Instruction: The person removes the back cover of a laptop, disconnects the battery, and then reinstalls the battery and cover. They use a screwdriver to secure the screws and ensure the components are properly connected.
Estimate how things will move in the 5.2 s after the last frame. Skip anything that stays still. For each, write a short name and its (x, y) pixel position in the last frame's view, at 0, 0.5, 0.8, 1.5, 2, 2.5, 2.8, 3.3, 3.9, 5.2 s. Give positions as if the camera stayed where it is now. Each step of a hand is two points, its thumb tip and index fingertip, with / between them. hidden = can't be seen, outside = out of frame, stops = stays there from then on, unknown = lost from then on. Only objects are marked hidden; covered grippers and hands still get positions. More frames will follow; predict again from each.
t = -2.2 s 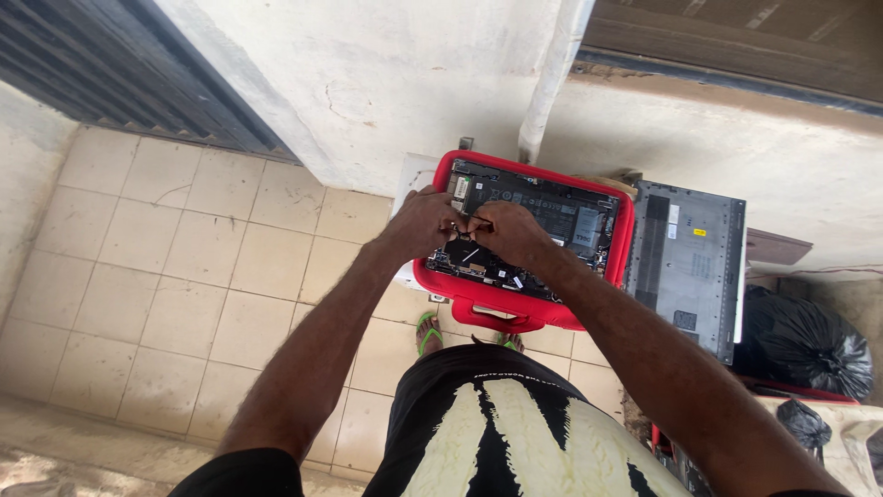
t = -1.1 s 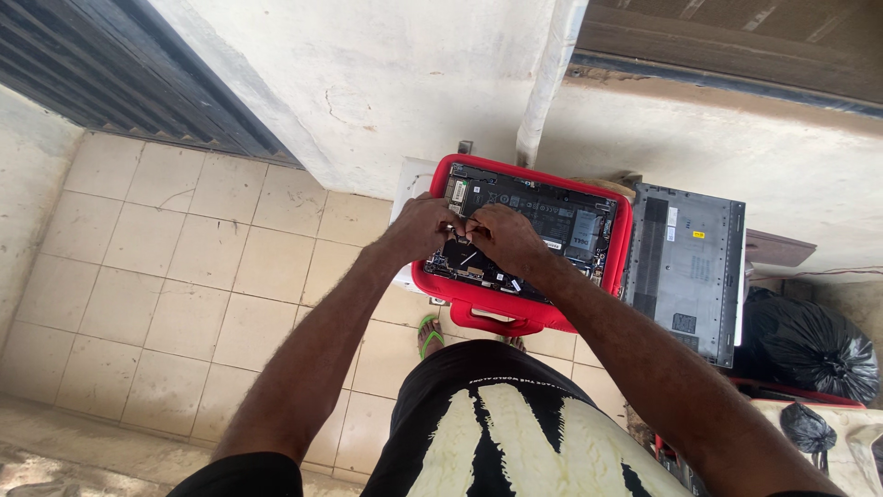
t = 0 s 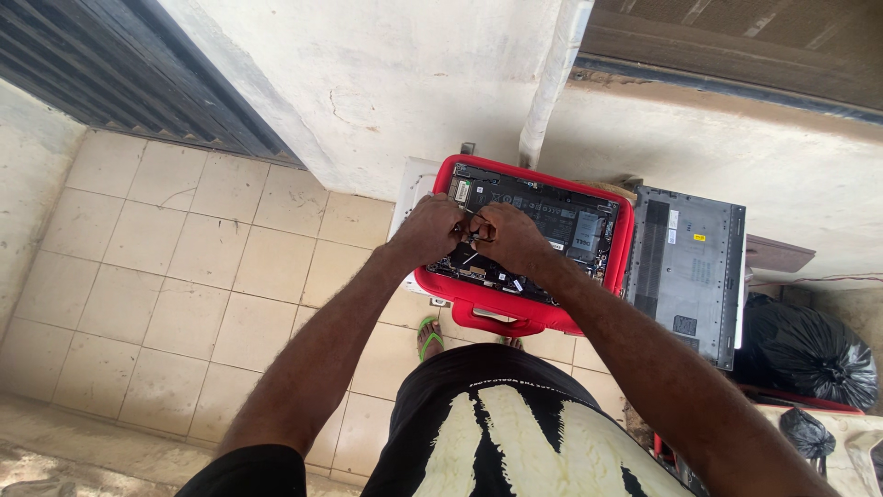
thin metal screwdriver: (473, 239) (471, 238) (469, 234) (465, 231) stops
left hand: (458, 236)/(458, 235) (458, 231)/(460, 222) (460, 228)/(458, 220) (427, 233)/(425, 230) (428, 262)/(423, 250) (441, 278)/(431, 249) (440, 280)/(432, 249) (439, 279)/(432, 248) (442, 282)/(442, 256) (453, 254)/(450, 237)
right hand: (476, 246)/(477, 233) (475, 244)/(481, 234) (471, 238)/(479, 232) (467, 235)/(470, 229) (464, 236)/(466, 232) (464, 238)/(465, 232) (463, 239)/(465, 233) (458, 239)/(463, 235) (459, 242)/(464, 235) (465, 244)/(468, 235)

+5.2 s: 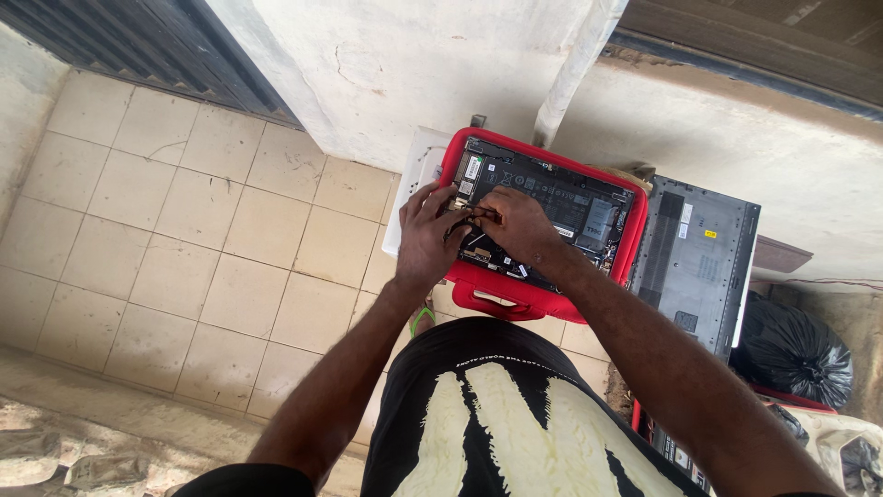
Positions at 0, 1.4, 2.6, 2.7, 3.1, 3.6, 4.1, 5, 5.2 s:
left hand: (466, 232)/(464, 215) (468, 227)/(479, 208) (470, 223)/(473, 209) (468, 225)/(474, 209) (463, 225)/(475, 202) (468, 218)/(476, 203) stops

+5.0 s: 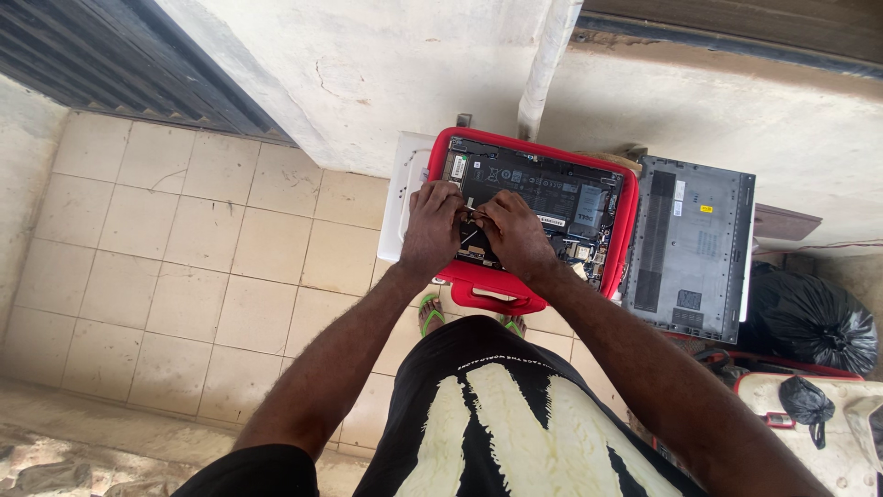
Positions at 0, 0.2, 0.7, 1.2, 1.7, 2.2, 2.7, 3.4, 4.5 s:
thin metal screwdriver: (472, 210) (473, 210) (474, 211) (473, 214) (475, 214) (476, 213) (488, 201) stops
left hand: (458, 217)/(461, 210) (459, 219)/(462, 210) (462, 219)/(463, 211) (459, 217)/(462, 216) (461, 217)/(465, 216) (461, 219)/(465, 217) (447, 239)/(464, 219) (461, 219)/(464, 210) (420, 222)/(439, 202)
right hand: (478, 225)/(481, 218) (478, 224)/(482, 218) (480, 224)/(483, 219) (480, 227)/(483, 220) (481, 226)/(482, 219) (483, 227)/(484, 219) (490, 216)/(486, 212) (489, 221)/(488, 211) (498, 208)/(488, 200)

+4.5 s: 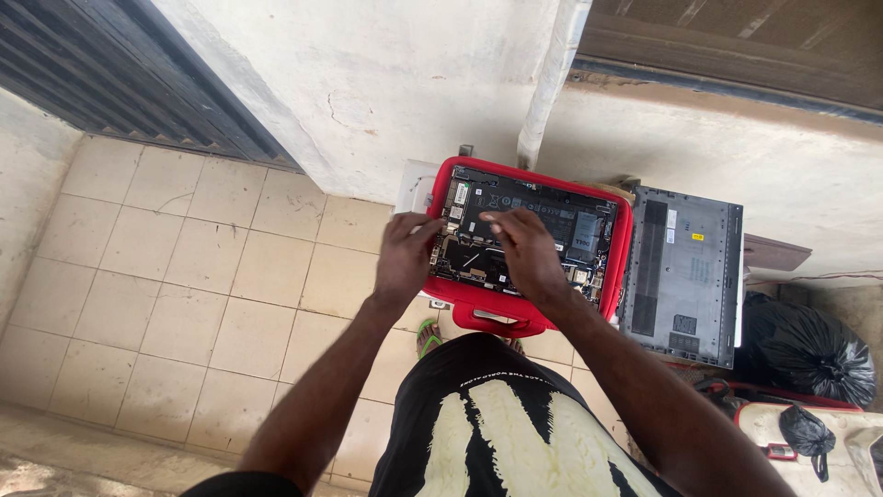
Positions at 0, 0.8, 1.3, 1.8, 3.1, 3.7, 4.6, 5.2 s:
thin metal screwdriver: (486, 221) (600, 241) (642, 243) (566, 265) (565, 286) (650, 252) (634, 215) (648, 233)
left hand: (422, 241)/(440, 223) (405, 225)/(399, 217) (402, 222)/(400, 222) (484, 226)/(485, 225) (553, 291)/(554, 295) (583, 255)/(602, 228) (592, 261)/(604, 229) (593, 269)/(606, 227)
right hand: (496, 230)/(487, 222) (594, 256)/(590, 248) (624, 255)/(620, 247) (582, 268)/(576, 252) (567, 299)/(575, 292) (644, 263)/(646, 269) (631, 224)/(629, 230) (642, 244)/(637, 250)

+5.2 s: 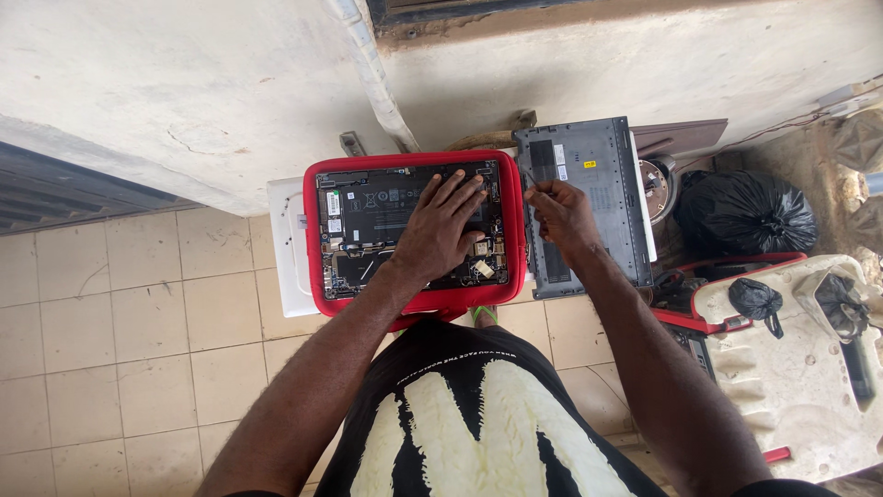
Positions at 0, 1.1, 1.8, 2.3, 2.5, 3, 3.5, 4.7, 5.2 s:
thin metal screwdriver: (530, 179) (497, 219) (499, 211) (504, 196) (504, 211) (507, 227) (510, 226) (508, 220) (504, 218)
right hand: (527, 193)/(526, 200) (496, 226)/(501, 225) (500, 222)/(503, 216) (507, 216)/(507, 216) (515, 228)/(519, 230) (516, 237)/(518, 237) (519, 233)/(523, 233) (518, 230)/(516, 223) (521, 230)/(510, 219)

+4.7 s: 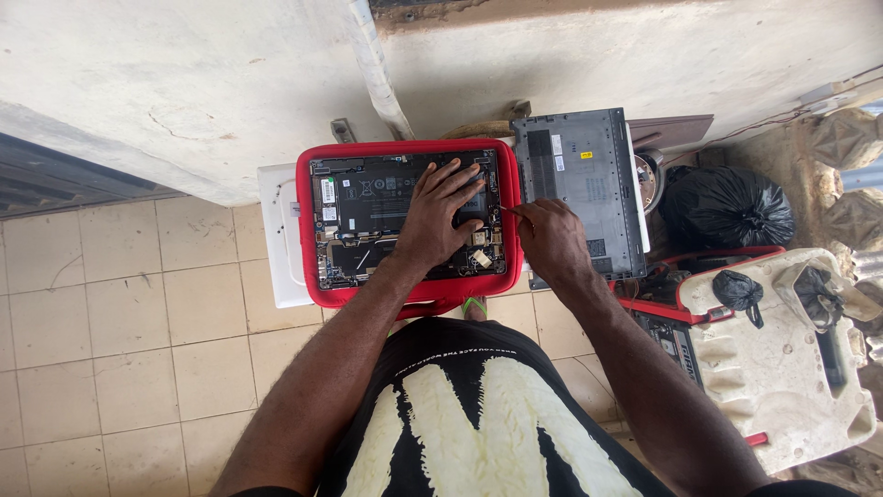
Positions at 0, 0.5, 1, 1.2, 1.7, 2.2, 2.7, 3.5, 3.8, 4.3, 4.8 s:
left hand: (485, 231)/(484, 185) (485, 231)/(483, 185) (485, 231)/(483, 185) (485, 231)/(483, 185) (485, 231)/(483, 185) (485, 231)/(483, 185) (484, 232)/(483, 185) (485, 231)/(491, 209) stops
right hand: (519, 218)/(517, 212) (522, 219)/(512, 207) (516, 228)/(500, 210) (516, 229)/(499, 211) (517, 229)/(498, 211) (514, 229)/(498, 212) (515, 230)/(500, 213) (520, 230)/(510, 216) (521, 222)/(520, 217) (514, 214)/(514, 209) (507, 214)/(506, 210)

